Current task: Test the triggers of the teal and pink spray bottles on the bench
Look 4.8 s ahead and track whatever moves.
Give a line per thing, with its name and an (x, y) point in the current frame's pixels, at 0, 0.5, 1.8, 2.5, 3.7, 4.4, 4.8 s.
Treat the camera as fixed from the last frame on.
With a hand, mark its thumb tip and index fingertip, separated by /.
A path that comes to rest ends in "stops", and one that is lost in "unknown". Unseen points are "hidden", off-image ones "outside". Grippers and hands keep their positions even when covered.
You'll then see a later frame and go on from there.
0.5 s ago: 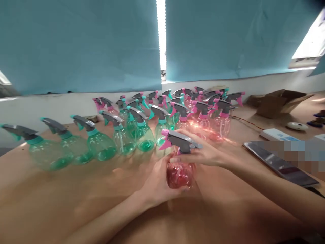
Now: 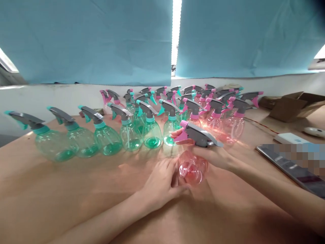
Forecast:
pink spray bottle: (193, 159) (199, 157) (202, 155) (202, 156) (202, 156) (205, 156) (206, 156)
left hand: (190, 187)/(186, 162) (183, 180)/(182, 167) stops
right hand: (189, 150)/(173, 135) (193, 148)/(182, 139) (192, 147)/(183, 127) (193, 148)/(183, 125) (196, 149)/(185, 139) (201, 148)/(190, 135) (202, 148)/(196, 139)

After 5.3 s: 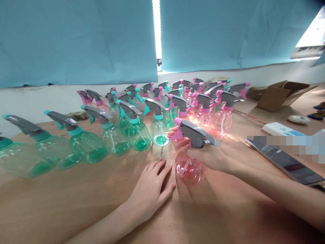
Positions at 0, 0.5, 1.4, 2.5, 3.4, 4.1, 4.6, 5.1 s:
right hand: (183, 150)/(171, 132) (185, 150)/(179, 146) (189, 151)/(183, 147) (187, 150)/(184, 149) (188, 151)/(173, 133) (188, 151)/(179, 147) (184, 149)/(180, 149) (185, 149)/(174, 144)

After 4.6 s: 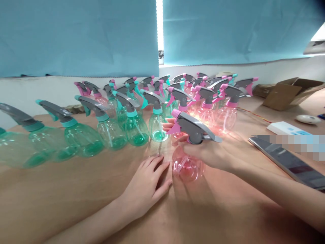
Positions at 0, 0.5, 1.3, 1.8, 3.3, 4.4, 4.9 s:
right hand: (182, 146)/(177, 145) (183, 145)/(172, 139) (182, 147)/(179, 145) (185, 146)/(187, 147) (188, 147)/(198, 148) unknown

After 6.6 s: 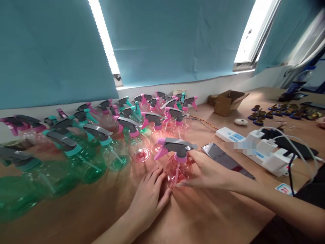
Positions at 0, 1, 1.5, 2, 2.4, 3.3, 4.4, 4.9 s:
pink spray bottle: (179, 167) (199, 126) (198, 127) (193, 138) stops
left hand: (168, 188)/(168, 176) (185, 176)/(185, 163) (185, 176)/(185, 163) (178, 180)/(179, 168) (108, 234)/(119, 215) outside unknown
right hand: (181, 184)/(180, 164) (196, 131)/(195, 122) (196, 133)/(194, 121) (187, 184)/(179, 172) (129, 213)/(126, 199) outside outside outside

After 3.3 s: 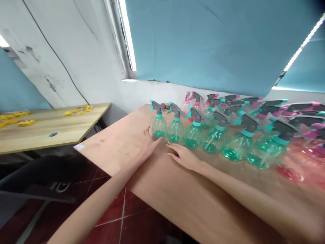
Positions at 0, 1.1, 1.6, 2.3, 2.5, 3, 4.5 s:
teal spray bottle: (159, 124) hidden (226, 165) outside outside outside outside
right hand: (171, 154)/(166, 146) (189, 162)/(184, 148) (241, 189)/(228, 169) outside outside outside outside

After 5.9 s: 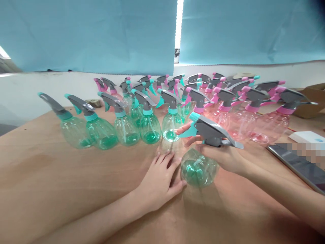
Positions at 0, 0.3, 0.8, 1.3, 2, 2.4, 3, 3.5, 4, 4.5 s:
left hand: (186, 183)/(182, 165) (185, 183)/(182, 164) (184, 182)/(182, 162) (175, 171)/(174, 156) (170, 164)/(170, 152) stops
right hand: (196, 149)/(186, 144) (196, 150)/(187, 146) (201, 149)/(208, 150) (201, 147)/(191, 139) (194, 147)/(191, 145) (194, 149)/(178, 134) (196, 148)/(184, 141) (196, 148)/(180, 137) (197, 150)/(183, 138) (196, 150)/(188, 146)

